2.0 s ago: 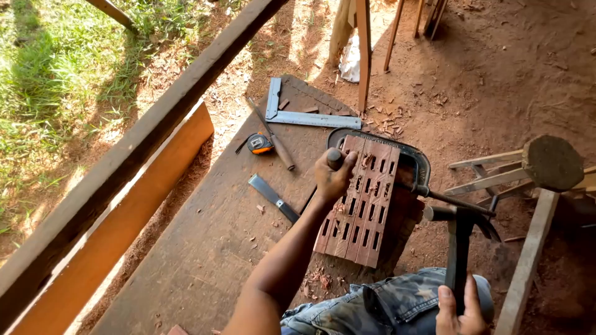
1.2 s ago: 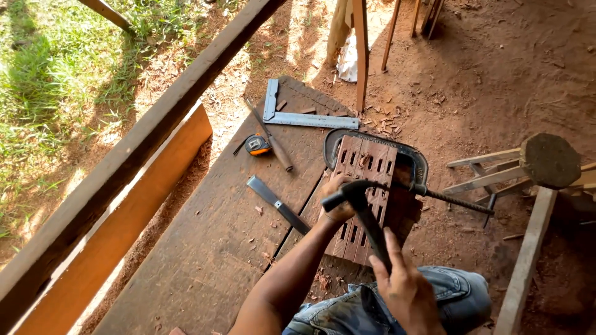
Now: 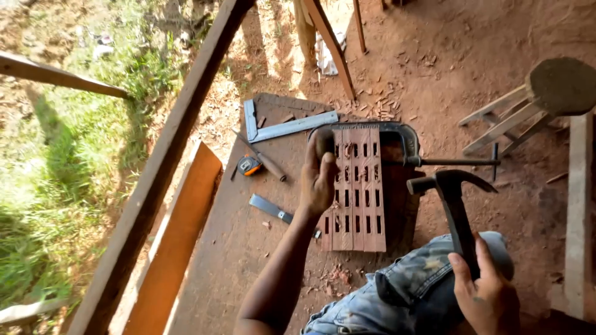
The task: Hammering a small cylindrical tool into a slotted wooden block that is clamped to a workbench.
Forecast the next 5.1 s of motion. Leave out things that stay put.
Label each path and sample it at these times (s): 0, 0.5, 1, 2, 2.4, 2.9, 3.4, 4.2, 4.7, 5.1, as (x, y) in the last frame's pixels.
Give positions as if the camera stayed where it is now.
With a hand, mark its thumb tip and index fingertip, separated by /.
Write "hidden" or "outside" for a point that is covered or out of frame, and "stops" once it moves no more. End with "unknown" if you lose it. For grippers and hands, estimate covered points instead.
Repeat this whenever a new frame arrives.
black claw hammer: (454, 209) (454, 216) (452, 216) (451, 217) (453, 219) (364, 222) (460, 212) (462, 212) (455, 215) (456, 212)
chisel with round wooden handle: (324, 147) (323, 175) (321, 180) (321, 185) (331, 195) (337, 215) (344, 236) (301, 175) (336, 188) (341, 141)
left hand: (333, 154)/(329, 137) (343, 176)/(336, 165) (342, 176)/(332, 158) (342, 183)/(337, 189) (351, 193)/(342, 199) (351, 198)/(352, 194) (354, 221)/(350, 224) (320, 163)/(318, 172) (353, 177)/(345, 185) (355, 137)/(348, 140)
right hand: (456, 256)/(476, 235) (459, 261)/(479, 240) (457, 263)/(478, 241) (460, 263)/(481, 243) (464, 266)/(485, 239) (385, 264)/(391, 228) (465, 263)/(482, 236) (464, 259)/(482, 237) stops

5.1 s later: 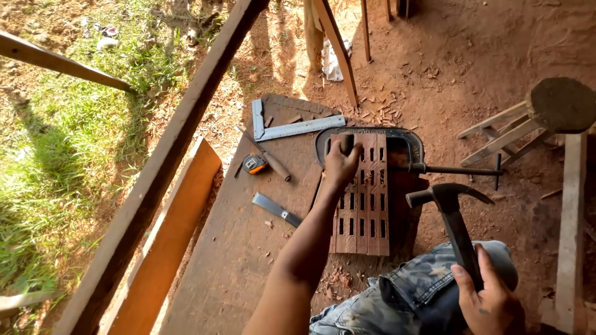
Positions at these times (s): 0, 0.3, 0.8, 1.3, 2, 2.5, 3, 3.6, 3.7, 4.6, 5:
black claw hammer: (454, 224) (452, 227) (458, 232) (463, 235) (386, 98) (359, 144) (361, 169) (466, 240) stops
chisel with round wooden handle: (346, 149) (346, 154) (330, 172) (337, 166) (341, 160) (341, 160) (340, 167) (323, 153) (307, 173) (321, 190) (320, 192)
left hand: (361, 146)/(354, 149) (351, 153)/(353, 157) (339, 176)/(343, 166) (349, 164)/(351, 164) (352, 162)/(349, 162) (354, 165)/(350, 165) (356, 171)/(349, 174) (334, 158)/(332, 151) (327, 174)/(321, 167) (340, 186)/(331, 194) (341, 189)/(334, 188)
right hand: (458, 270)/(479, 249) (457, 272)/(477, 249) (462, 275)/(476, 253) (468, 280)/(482, 255) (392, 142)/(393, 103) (370, 173)/(373, 141) (372, 193)/(373, 165) (460, 282)/(475, 247) (458, 285)/(475, 249) (458, 284)/(478, 254) (462, 286)/(484, 254)

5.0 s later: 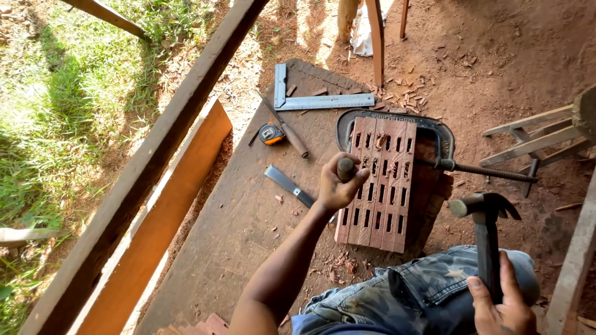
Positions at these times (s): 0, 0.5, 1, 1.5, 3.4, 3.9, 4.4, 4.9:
black claw hammer: (487, 242) (490, 244) (495, 245) (489, 241) (400, 215) (391, 210) (390, 216) (505, 245)
chisel with round wooden handle: (346, 170) (359, 173) (355, 167) (369, 176) hidden hidden (349, 197) (365, 154)
left hand: (370, 171)/(360, 168) (381, 179)/(364, 181) (377, 175)/(365, 175) (387, 191)/(380, 186) (368, 205)/(364, 196) (369, 202)/(369, 195) (361, 179)/(360, 180) (385, 154)/(371, 162)
right hand: (473, 285)/(502, 257) (476, 289)/(505, 261) (480, 291)/(512, 265) (476, 288)/(508, 260) (416, 264)/(424, 224) (401, 257)/(411, 218) (397, 259)/(410, 222) (479, 287)/(507, 250)

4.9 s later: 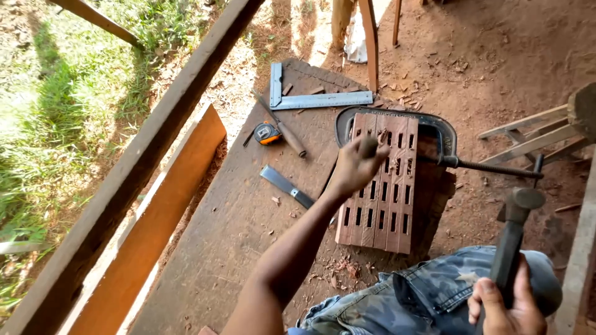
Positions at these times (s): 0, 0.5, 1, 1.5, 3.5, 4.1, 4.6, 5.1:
black claw hammer: (510, 240) (505, 248) (506, 248) (504, 249) (383, 209) (401, 216) (485, 236) (485, 222)
chisel with round wooden handle: (367, 150) (330, 163) (327, 165) (327, 166) hidden (351, 181) (352, 185) (304, 131)
left hand: (388, 150)/(372, 158) (356, 164)/(348, 170) (352, 169)/(343, 173) (350, 173)/(342, 175) (374, 185)/(372, 184) (372, 191)/(367, 191) (367, 179)/(362, 185) (332, 129)/(320, 116)
right hand: (485, 284)/(512, 246) (477, 296)/(503, 247) (479, 295)/(504, 248) (475, 295)/(499, 246) (392, 255)/(405, 214) (407, 271)/(424, 228) (465, 281)/(498, 254) (462, 272)/(495, 247)

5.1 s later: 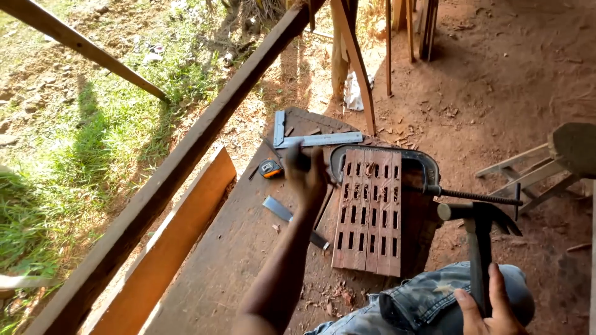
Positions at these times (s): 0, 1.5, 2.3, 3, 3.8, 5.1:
black claw hammer: (480, 247) (471, 261) (475, 265) (476, 268) (480, 278) (479, 284)
chisel with round wooden handle: (300, 160) (329, 189) (331, 188) (336, 176) (343, 164) (372, 171)
left hand: (324, 158)/(313, 148) (346, 191)/(343, 193) (349, 191)/(344, 197) (354, 176)/(347, 183) (361, 163)/(354, 171) (390, 176)/(382, 178)
right hand: (461, 299)/(492, 272) (455, 309)/(485, 280) (459, 315)/(489, 286) (460, 316)/(489, 287) (463, 329)/(494, 294) (465, 334)/(491, 301)

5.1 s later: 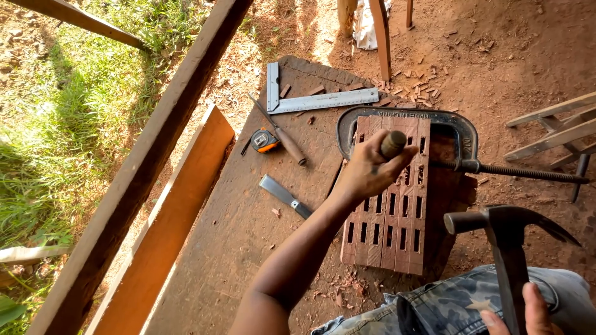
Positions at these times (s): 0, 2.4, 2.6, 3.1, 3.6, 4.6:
black claw hammer: (510, 265) (391, 202) (443, 211) (527, 240) (526, 239) (543, 255)
chisel with round wooden handle: (391, 146) hidden (368, 159) (357, 224) (369, 118) (423, 193)
left hand: (415, 152)/(403, 154) (384, 166)/(383, 165) (394, 171)/(381, 167) (372, 244)/(360, 257) (391, 110)/(380, 120) (447, 207)/(437, 183)
right hand: (488, 316)/(525, 286) (402, 244)/(408, 205) (453, 267)/(472, 225) (502, 289)/(544, 268) (501, 286)/(543, 266) (512, 299)/(563, 281)

